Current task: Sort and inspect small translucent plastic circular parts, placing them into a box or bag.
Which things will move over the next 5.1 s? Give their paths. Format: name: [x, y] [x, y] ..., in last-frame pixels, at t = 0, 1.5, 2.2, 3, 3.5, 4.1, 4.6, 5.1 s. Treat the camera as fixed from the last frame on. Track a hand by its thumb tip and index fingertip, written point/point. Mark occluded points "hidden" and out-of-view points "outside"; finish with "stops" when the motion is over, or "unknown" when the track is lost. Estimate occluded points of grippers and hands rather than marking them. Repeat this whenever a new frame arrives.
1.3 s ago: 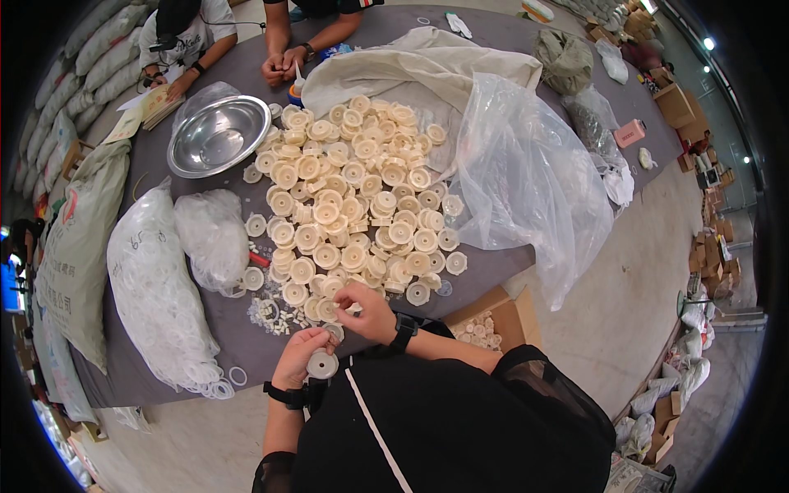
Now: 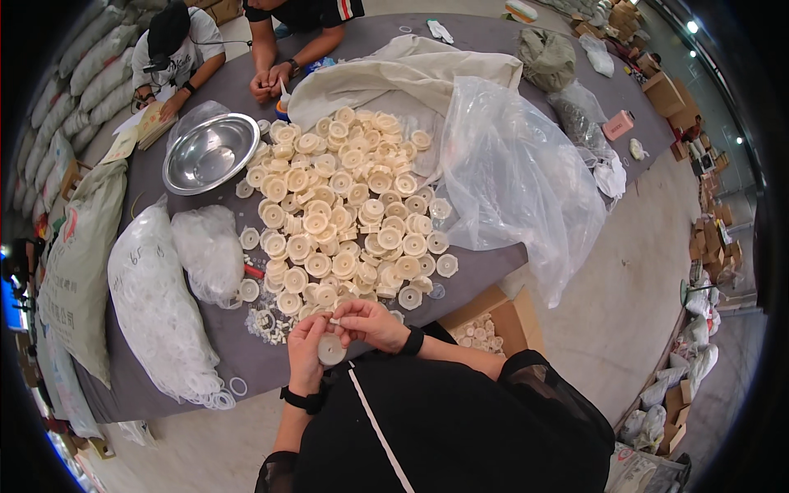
translucent round plastic cap: [330, 350] [330, 331] [328, 315] [336, 325] [348, 329] [353, 316] [346, 320] [347, 352]
left hand: [321, 320]/[328, 315] [322, 327]/[315, 324] [315, 326]/[312, 327] [323, 338]/[318, 339] [319, 340]/[317, 338] [264, 343]/[261, 344] [263, 338]/[262, 335] [330, 342]/[330, 337]
right hand: [344, 320]/[335, 317] [351, 301]/[343, 295] [337, 332]/[329, 325] [341, 335]/[335, 312] [350, 329]/[341, 322] [353, 316]/[345, 308] [346, 322]/[340, 310] [355, 351]/[346, 341]

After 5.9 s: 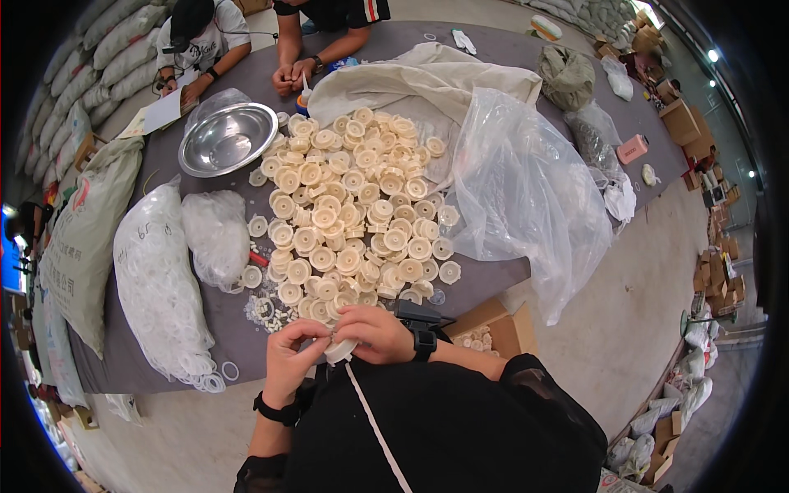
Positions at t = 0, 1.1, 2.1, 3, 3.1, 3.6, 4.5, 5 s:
translucent round plastic cap: [340, 350] [352, 353] [447, 271] [448, 275] [448, 275] [444, 284] stops
left hand: [326, 342]/[327, 335] [336, 357]/[337, 344] [310, 322]/[314, 320] [286, 305]/[280, 299] [286, 305]/[280, 299] [286, 308]/[278, 305] [262, 328]/[256, 325] [283, 333]/[276, 329]
right hand: [352, 347]/[341, 337] [360, 350]/[351, 340] [447, 272]/[449, 271] [445, 280]/[460, 264] [445, 280]/[460, 264] [405, 275]/[409, 259] [354, 302]/[349, 304] [357, 303]/[352, 303]

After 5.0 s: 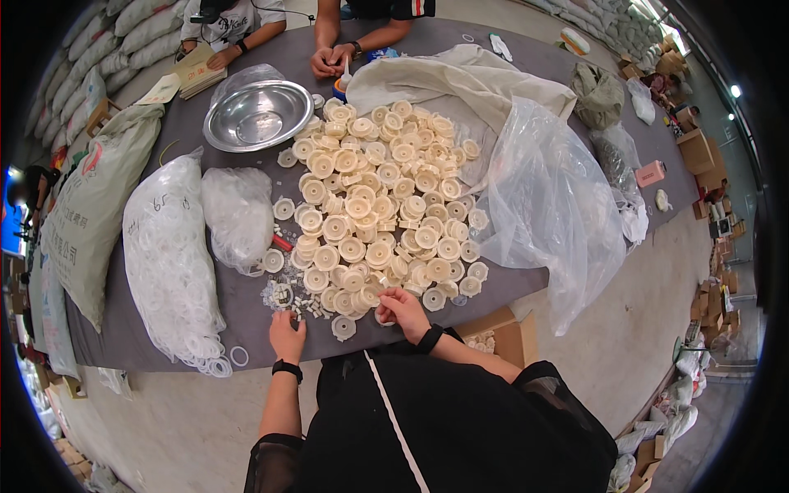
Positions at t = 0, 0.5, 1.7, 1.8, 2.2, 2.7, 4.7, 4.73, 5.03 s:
left hand: [299, 321]/[293, 317] [324, 313]/[322, 304] [279, 281]/[271, 272] [280, 284]/[272, 276] [301, 310]/[296, 305] [304, 305]/[298, 296] [351, 313]/[351, 304] stops
right hand: [384, 297]/[377, 297] [367, 311]/[359, 307] [377, 311]/[372, 307] [380, 310]/[374, 306] [382, 306]/[377, 303] [379, 307]/[374, 304] [373, 311]/[365, 308] stops

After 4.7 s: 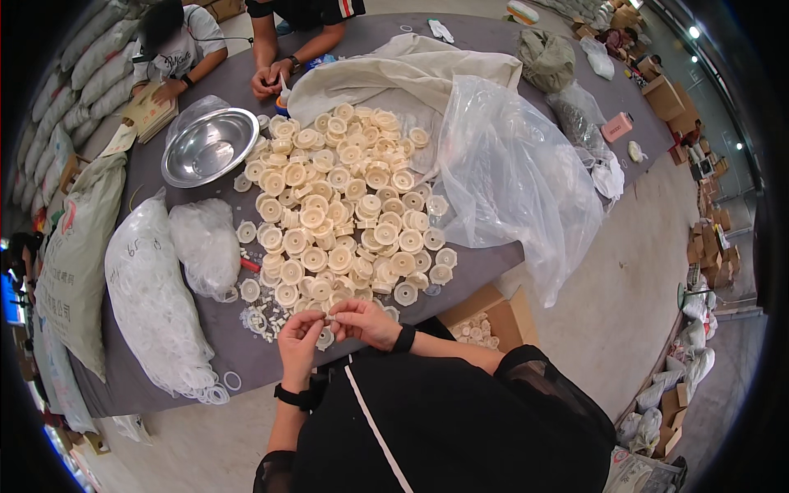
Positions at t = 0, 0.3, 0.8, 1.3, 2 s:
translucent round plastic cap: hidden hidden hidden [293, 242] [337, 283]
small white plastic plug: [328, 318] [330, 319] [336, 312] [373, 298] [343, 293]
left hand: [318, 322]/[318, 313] [321, 322]/[321, 314] [329, 314]/[327, 302] [298, 250]/[288, 236] [325, 287]/[316, 288]
right hand: [339, 316]/[331, 314] [338, 317]/[332, 315] [346, 312]/[336, 308] [381, 297]/[373, 293] [353, 297]/[345, 290]

